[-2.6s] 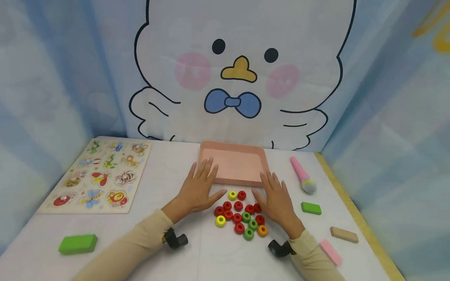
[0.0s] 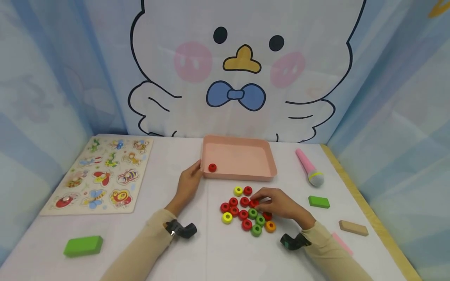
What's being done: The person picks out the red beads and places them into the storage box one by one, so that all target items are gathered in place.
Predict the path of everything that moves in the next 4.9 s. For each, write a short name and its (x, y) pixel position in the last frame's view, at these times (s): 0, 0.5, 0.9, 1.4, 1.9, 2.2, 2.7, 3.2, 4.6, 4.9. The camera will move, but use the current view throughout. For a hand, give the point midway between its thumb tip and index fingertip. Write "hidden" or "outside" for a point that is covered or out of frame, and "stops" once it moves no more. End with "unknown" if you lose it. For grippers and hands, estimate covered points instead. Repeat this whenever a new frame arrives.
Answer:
red bead: (253, 204) (223, 160) (215, 159) stops
red bead: (247, 190) (247, 190) (247, 190) (247, 190) (246, 191) (246, 191) (229, 164) stops
red bead: (245, 201) (245, 201) (245, 201) (245, 201) (245, 201) (245, 201) (245, 201) (245, 201) (243, 191) (231, 157)
right hand: (254, 202) (223, 162) (219, 156) (249, 187) (246, 191) (246, 190) (230, 164) (238, 167) (241, 190) (231, 158)

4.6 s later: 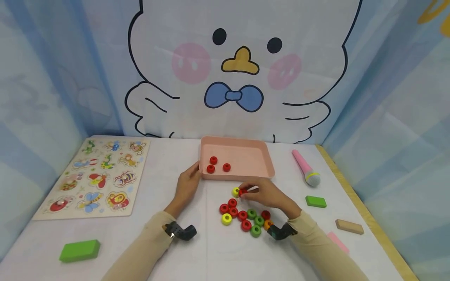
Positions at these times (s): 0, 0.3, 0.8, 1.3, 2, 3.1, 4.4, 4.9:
red bead: (242, 192) (229, 158) stops
red bead: (232, 203) (232, 203) (232, 203) (232, 203) (231, 202) (213, 149) stops
right hand: (240, 190) (230, 159) (232, 155) (234, 200) (230, 202) (213, 148) (264, 212) (265, 213)

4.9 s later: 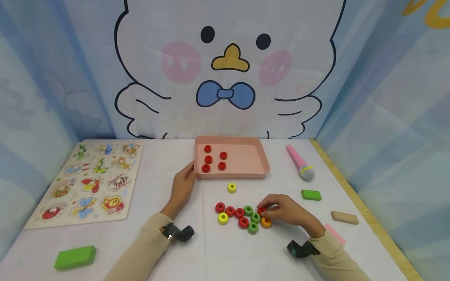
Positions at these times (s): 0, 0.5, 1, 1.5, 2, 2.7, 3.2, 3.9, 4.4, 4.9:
red bead: (262, 211) (252, 171) (238, 165) stops
red bead: (239, 213) (239, 213) (239, 213) (239, 213) (239, 212) (239, 213) (239, 212) (239, 157) stops
right hand: (260, 210) (252, 171) (238, 163) (241, 191) (238, 214) (239, 215) (239, 212) (238, 156) (233, 170) (227, 211)

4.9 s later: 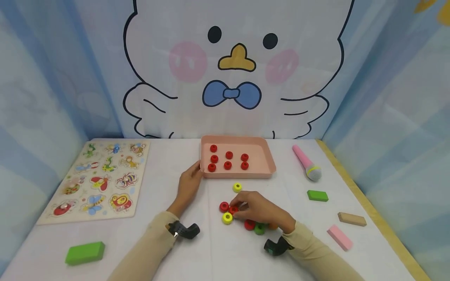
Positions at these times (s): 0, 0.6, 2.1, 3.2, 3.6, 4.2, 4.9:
red bead: (233, 209) (234, 210) (229, 148) stops
red bead: (224, 207) (224, 207) (224, 207) (223, 208) (223, 208) (247, 147) (245, 150)
right hand: (233, 210) (232, 212) (229, 157) (223, 210) (223, 209) (247, 147) (250, 145)

